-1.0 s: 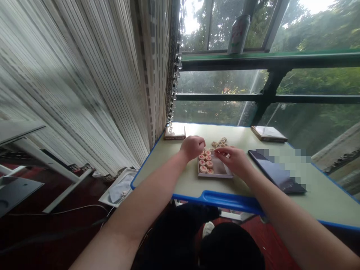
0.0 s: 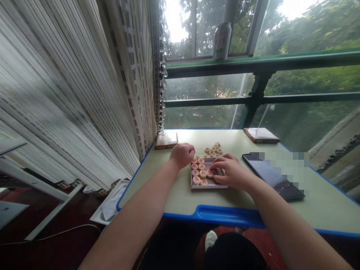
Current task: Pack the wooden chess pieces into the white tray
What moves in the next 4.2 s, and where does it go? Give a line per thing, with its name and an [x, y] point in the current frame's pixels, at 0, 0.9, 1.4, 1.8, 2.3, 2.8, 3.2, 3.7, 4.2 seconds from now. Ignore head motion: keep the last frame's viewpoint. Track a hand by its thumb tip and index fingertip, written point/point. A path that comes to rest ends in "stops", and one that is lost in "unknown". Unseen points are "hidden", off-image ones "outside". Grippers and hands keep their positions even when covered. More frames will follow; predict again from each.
round wooden chess piece with red character: [210, 174] [204, 180] stops
round wooden chess piece with black character: hidden hidden hidden hidden hidden hidden hidden [238, 178] [235, 171]
left hand: [191, 150]/[194, 155] [193, 151]/[196, 156] [193, 151]/[195, 155] [191, 151]/[193, 155] [191, 151]/[193, 155] [190, 151]/[193, 155] [189, 151]/[192, 154] [190, 151]/[193, 155] [180, 142]/[182, 146]
right hand: [214, 176]/[210, 172] [208, 183]/[205, 178] [206, 184]/[204, 179] [206, 184]/[204, 180] [206, 183]/[204, 180] [205, 183]/[204, 181] [208, 164]/[209, 165] [227, 159]/[225, 157] [236, 175]/[232, 168]

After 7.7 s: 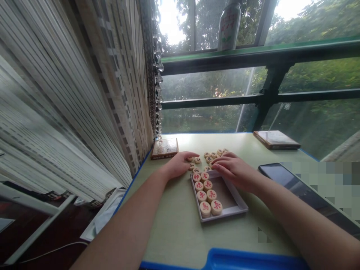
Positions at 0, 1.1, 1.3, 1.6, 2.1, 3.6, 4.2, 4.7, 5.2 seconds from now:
left hand: [188, 167]/[200, 156] [185, 161]/[193, 149] [188, 159]/[194, 155] [191, 156]/[197, 154] [203, 159]/[202, 166] [198, 163]/[202, 163] [201, 160]/[202, 159] [195, 154]/[198, 154] [188, 151]/[191, 150]
right hand: [215, 165]/[211, 169] [219, 157]/[214, 153] [220, 157]/[215, 157] [231, 161]/[229, 163] [228, 160]/[220, 157] [223, 156]/[224, 142] [221, 157]/[223, 143] [220, 158]/[220, 146] [221, 157]/[220, 146]

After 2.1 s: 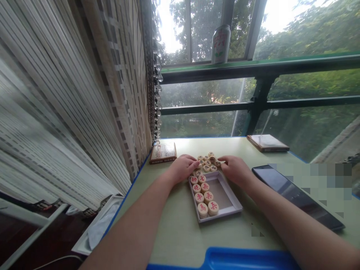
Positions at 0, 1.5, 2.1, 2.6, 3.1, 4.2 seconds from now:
left hand: [200, 163]/[200, 169] [196, 166]/[200, 167] [199, 163]/[199, 163] [193, 158]/[195, 158] [186, 155]/[188, 155] [185, 159]/[188, 158]
right hand: [224, 163]/[216, 161] [220, 159]/[220, 146] [217, 160]/[219, 147] [216, 161]/[216, 149] [217, 161]/[216, 150] [219, 158]/[214, 156]

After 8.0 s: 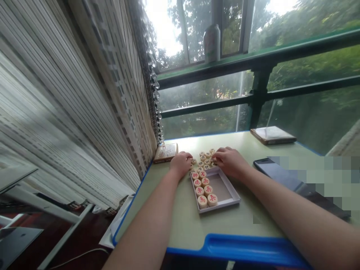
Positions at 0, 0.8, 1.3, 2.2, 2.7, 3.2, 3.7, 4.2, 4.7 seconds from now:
white tray: [213, 189] [210, 192] [208, 193] stops
round wooden chess piece with red character: [212, 199] [212, 199] [212, 199] [209, 206] [205, 207] stops
left hand: [189, 158]/[193, 158] [187, 157]/[191, 158] [189, 151]/[191, 157] [191, 154]/[192, 159] stops
right hand: [217, 159]/[212, 159] [214, 171]/[211, 174] [217, 168]/[216, 172] [210, 206]/[214, 206] [208, 205]/[213, 205] [206, 203]/[213, 203] [210, 211]/[205, 210] [204, 213]/[203, 209] [213, 158]/[212, 157]

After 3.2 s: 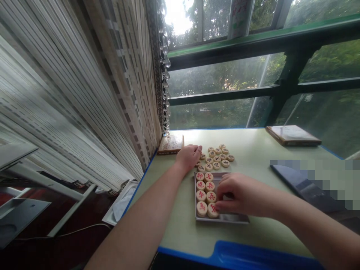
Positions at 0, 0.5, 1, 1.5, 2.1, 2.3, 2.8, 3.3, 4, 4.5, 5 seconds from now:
left hand: [201, 147]/[200, 155] [200, 147]/[200, 155] [202, 151]/[200, 154] [200, 149]/[199, 153] [202, 150]/[201, 154] [190, 150]/[195, 142] [192, 157]/[201, 147] [196, 158]/[204, 153] [202, 155]/[208, 155] [202, 156]/[211, 149] [209, 159]/[210, 154]
right hand: [216, 207]/[223, 207] [222, 217]/[215, 216] [215, 220]/[213, 213] [223, 156]/[221, 154] [228, 154]/[223, 154] [228, 154]/[223, 154] [229, 154]/[224, 152] [227, 155]/[222, 150] [223, 157]/[221, 158] [220, 159]/[215, 156] [220, 161]/[215, 159]

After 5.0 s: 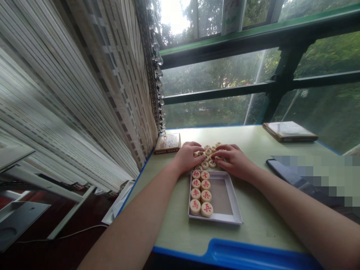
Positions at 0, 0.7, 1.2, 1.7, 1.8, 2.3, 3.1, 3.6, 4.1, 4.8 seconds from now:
white tray: [214, 197] [213, 197] [214, 193] [206, 199] stops
round wooden chess piece with black character: hidden hidden [198, 150] [200, 148] [202, 149] [199, 151] [214, 158] [218, 170] [217, 185] [218, 181]
left hand: [205, 157]/[206, 152] [204, 156]/[203, 153] [196, 143]/[196, 143] [203, 147]/[201, 146] [206, 148]/[204, 147] [200, 149]/[201, 148] [213, 158]/[212, 154] [208, 150]/[210, 150] [213, 167]/[210, 169] [212, 171]/[207, 177]
right hand: [216, 159]/[211, 157] [220, 166]/[224, 171] [217, 170]/[219, 175] [216, 173]/[221, 181] [219, 163]/[223, 170] [236, 146]/[231, 144] [216, 164]/[212, 157] [217, 174]/[220, 171] [219, 189]/[219, 184] [220, 183]/[216, 183]

